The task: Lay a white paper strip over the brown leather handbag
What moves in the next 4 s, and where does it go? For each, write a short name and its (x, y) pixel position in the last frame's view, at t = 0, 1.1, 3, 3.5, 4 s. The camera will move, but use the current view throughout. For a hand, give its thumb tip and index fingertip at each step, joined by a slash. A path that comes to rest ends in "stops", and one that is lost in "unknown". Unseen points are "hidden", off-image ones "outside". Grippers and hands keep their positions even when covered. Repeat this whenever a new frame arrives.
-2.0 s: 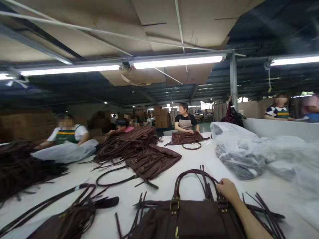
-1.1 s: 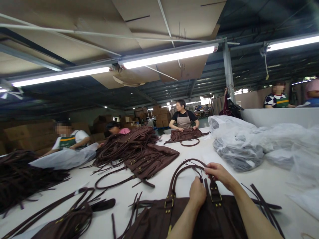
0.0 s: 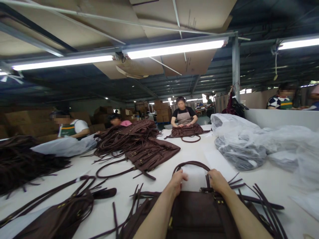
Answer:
brown leather handbag: (194, 216) (193, 211) (195, 213) (197, 211) (197, 206)
wide white paper strip: (194, 181) (194, 206) (196, 208) stops
left hand: (193, 174)/(192, 176) (189, 235)/(190, 237) (192, 157)/(192, 154) stops
right hand: (212, 179)/(208, 179) (209, 170)/(206, 167) outside unknown

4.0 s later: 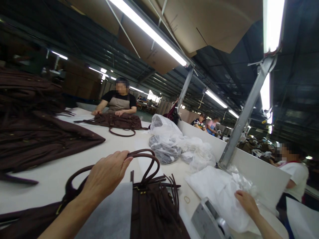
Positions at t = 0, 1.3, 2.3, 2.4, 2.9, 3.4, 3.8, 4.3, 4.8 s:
brown leather handbag: (117, 216) outside outside outside outside outside outside outside outside
small white wrapping strip: (239, 196) hidden (123, 162) (123, 163) (117, 168) (119, 169) (118, 169) (115, 164) (115, 167)
left hand: (131, 158)/(129, 158) (121, 168)/(126, 169) (119, 166)/(120, 168) (118, 165)/(119, 168) (114, 162)/(121, 160) (110, 163)/(115, 163) (107, 164)/(113, 165) stops

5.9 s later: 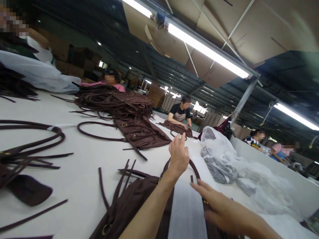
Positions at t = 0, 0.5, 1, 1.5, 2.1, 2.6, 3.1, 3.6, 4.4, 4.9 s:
brown leather handbag: (174, 212) outside outside outside outside outside outside outside outside outside
wide white paper strip: (188, 209) (188, 209) (226, 166) (190, 173) stops
left hand: (185, 148)/(185, 135) (216, 196)/(216, 181) unknown
right hand: (208, 210)/(192, 183) outside outside/(258, 194) unknown

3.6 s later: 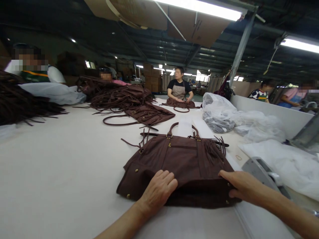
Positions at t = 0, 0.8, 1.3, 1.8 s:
brown leather handbag: (179, 169) (180, 170) (185, 173) (186, 172)
left hand: (175, 184)/(173, 189) (174, 200)/(183, 191) (142, 190)/(154, 175) (130, 189)/(134, 184)
right hand: (234, 190)/(223, 181) (220, 201)/(204, 182) (199, 206)/(182, 196) (195, 215)/(183, 200)

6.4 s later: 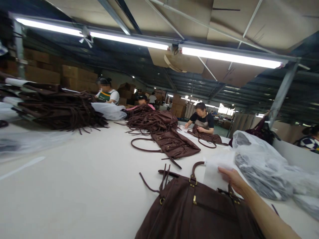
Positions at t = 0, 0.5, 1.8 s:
brown leather handbag: (202, 214) outside outside
wide white paper strip: (217, 171) outside outside
right hand: (220, 167)/(218, 168) outside unknown

